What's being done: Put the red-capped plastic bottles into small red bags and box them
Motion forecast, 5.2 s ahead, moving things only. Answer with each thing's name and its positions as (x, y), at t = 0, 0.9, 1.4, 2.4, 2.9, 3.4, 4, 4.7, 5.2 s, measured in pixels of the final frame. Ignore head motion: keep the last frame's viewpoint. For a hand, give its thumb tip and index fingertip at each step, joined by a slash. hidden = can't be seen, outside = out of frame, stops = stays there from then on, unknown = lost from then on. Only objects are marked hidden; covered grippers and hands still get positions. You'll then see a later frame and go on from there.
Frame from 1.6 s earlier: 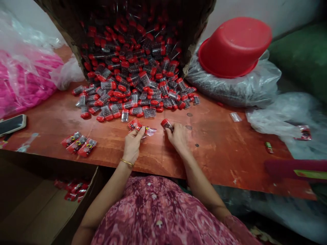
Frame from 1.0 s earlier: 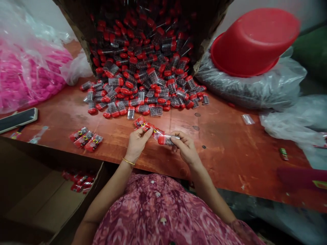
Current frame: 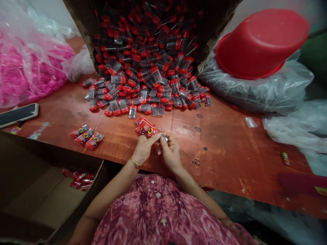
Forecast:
red-capped plastic bottle: (160, 137) (101, 133) (93, 134) stops
small red printed bag: (153, 132) (103, 133) (93, 133) stops
red-capped plastic bottle: hidden (157, 110) (169, 126) (175, 132) (175, 132) (173, 129) (172, 143) (164, 140) (159, 139)
small red printed bag: hidden hidden (148, 131) (148, 128) (151, 127) (147, 131) (153, 130) (156, 130) (152, 130)
left hand: (161, 134)/(161, 132) (109, 125)/(117, 128) (147, 127)/(145, 122) (144, 125)/(144, 122) (150, 127)/(151, 129) (149, 127)/(145, 134) (153, 127)/(147, 135) (157, 132)/(155, 132) (158, 133)/(158, 133)
right hand: (161, 137)/(160, 137) (151, 115)/(154, 112) (173, 134)/(167, 130) (147, 127)/(150, 122) (157, 127)/(153, 130) (168, 132)/(166, 132) (178, 141)/(171, 142) (171, 141)/(165, 141) (165, 140)/(159, 138)

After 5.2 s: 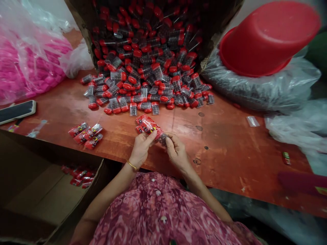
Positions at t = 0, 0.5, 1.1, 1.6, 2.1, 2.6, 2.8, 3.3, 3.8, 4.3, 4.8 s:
red-capped plastic bottle: (160, 137) (158, 136) (158, 134) (156, 136) (151, 134) (101, 131) (109, 132) (104, 132) stops
small red printed bag: (153, 129) (152, 127) (153, 128) (151, 129) (147, 129) (103, 131) (110, 132) (105, 132) stops
left hand: (160, 132)/(159, 132) (162, 130)/(161, 130) (162, 136)/(164, 134) (162, 130)/(159, 132) (157, 132)/(158, 134) (92, 128)/(105, 124) (117, 125)/(124, 124) (148, 125)/(147, 121) (148, 125)/(146, 121) (145, 121)/(147, 122) (151, 123)/(151, 123)
right hand: (167, 139)/(160, 137) (161, 140)/(158, 135) (164, 135)/(161, 135) (161, 135)/(158, 135) (151, 139)/(158, 143) (143, 109)/(140, 104) (157, 115)/(153, 111) (172, 132)/(171, 125) (158, 130)/(155, 128) (150, 124)/(152, 122) (157, 123)/(157, 132)

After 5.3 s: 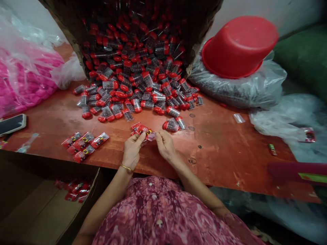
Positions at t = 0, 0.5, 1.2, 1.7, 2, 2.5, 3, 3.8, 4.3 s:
red-capped plastic bottle: (169, 126) (168, 135) (162, 143) (160, 142) (156, 138) (152, 138) (114, 134) (85, 147) (85, 147)
small red printed bag: (148, 134) (148, 133) (150, 136) (151, 133) (148, 131) (146, 132) (115, 134) (86, 146) (86, 146)
red-capped plastic bottle: (174, 125) (174, 125) (174, 125) (174, 125) (174, 125) (174, 125) (174, 125) (170, 132) (173, 134)
left hand: (148, 133)/(146, 133) (147, 130)/(146, 133) (150, 134)/(150, 133) (158, 137)/(152, 132) (157, 136)/(154, 134) (153, 132)/(154, 135) (120, 129)/(126, 133) (140, 131)/(141, 129) (147, 132)/(142, 124)
right hand: (156, 134)/(153, 137) (173, 136)/(168, 135) (167, 143)/(165, 143) (163, 142)/(160, 140) (161, 139)/(158, 138) (158, 138)/(157, 137) (155, 130)/(157, 128) (166, 137)/(162, 136) (154, 130)/(151, 133)

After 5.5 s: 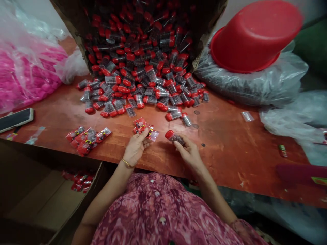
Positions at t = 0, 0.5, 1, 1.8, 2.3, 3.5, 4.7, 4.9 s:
red-capped plastic bottle: (174, 137) (165, 145) (165, 137) (160, 136) (150, 134) (91, 137) hidden hidden
small red printed bag: (151, 133) (153, 137) (160, 127) (152, 127) (144, 129) (91, 136) hidden hidden
red-capped plastic bottle: (174, 116) (174, 116) (174, 116) (174, 116) (174, 116) (170, 129) (172, 128) (172, 128)
left hand: (150, 128)/(150, 132) (155, 132)/(155, 135) (166, 142)/(161, 137) (157, 130)/(159, 135) (148, 127)/(153, 131) (143, 129)/(143, 129) (151, 131)/(151, 135) (151, 131)/(149, 132)
right hand: (174, 141)/(171, 136) (169, 147)/(165, 146) (167, 140)/(164, 136) (160, 138)/(159, 137) (153, 137)/(153, 134) (165, 133)/(168, 125) (156, 129)/(155, 137) (151, 133)/(148, 138)

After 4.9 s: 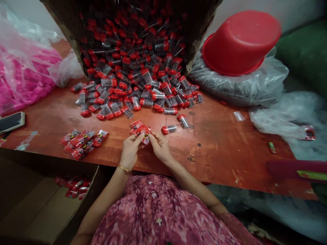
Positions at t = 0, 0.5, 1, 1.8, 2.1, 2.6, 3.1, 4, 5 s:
red-capped plastic bottle: (169, 129) (167, 132) (160, 142) (155, 140) (154, 138) (151, 139) (150, 136) (137, 134) (119, 135)
small red printed bag: (145, 134) (147, 133) (148, 134) (147, 131) (146, 132) (142, 130) (147, 128) (134, 131) (122, 134)
red-capped plastic bottle: (183, 121) (183, 121) (183, 121) (183, 121) (183, 121) (183, 121) (183, 121) (183, 121) (171, 126)
left hand: (148, 132)/(146, 134) (147, 129)/(146, 132) (148, 129)/(147, 134) (153, 134)/(149, 132) (152, 133)/(152, 134) (153, 132)/(153, 132) (146, 133)/(152, 137) (139, 128)/(141, 130) (99, 137)/(109, 129)
right hand: (148, 135)/(145, 139) (170, 134)/(173, 134) (166, 141)/(165, 139) (161, 141)/(161, 139) (161, 138)/(162, 136) (156, 141)/(159, 140) (156, 137)/(158, 137) (151, 134)/(154, 134) (174, 130)/(172, 123)

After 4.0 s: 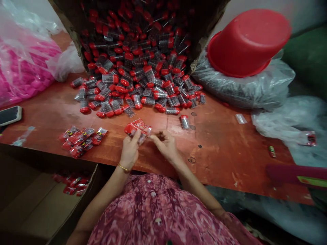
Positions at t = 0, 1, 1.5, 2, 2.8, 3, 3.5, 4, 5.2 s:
red-capped plastic bottle: (138, 134) (119, 134) hidden hidden hidden hidden hidden hidden hidden
small red printed bag: (135, 130) (123, 132) hidden hidden hidden hidden hidden hidden hidden
red-capped plastic bottle: (184, 122) (173, 126) (173, 127) (173, 126) (174, 127) (174, 127) (174, 127) (175, 127) (159, 146)
small red printed bag: hidden (142, 132) (142, 132) (142, 132) (144, 132) (141, 132) (145, 130) (148, 131) (150, 132)
left hand: (140, 128)/(142, 129) (99, 135)/(109, 127) (114, 128)/(113, 123) (125, 126)/(123, 121) (139, 131)/(138, 128) (138, 129)/(138, 126) (148, 130)/(148, 132) (146, 127)/(145, 129) (147, 128)/(150, 134)
right hand: (152, 134)/(155, 134) (175, 131)/(173, 123) (175, 131)/(173, 123) (174, 130)/(173, 123) (154, 134)/(153, 129) (140, 134)/(142, 128) (151, 130)/(151, 137) (175, 130)/(177, 124) (165, 146)/(159, 147)

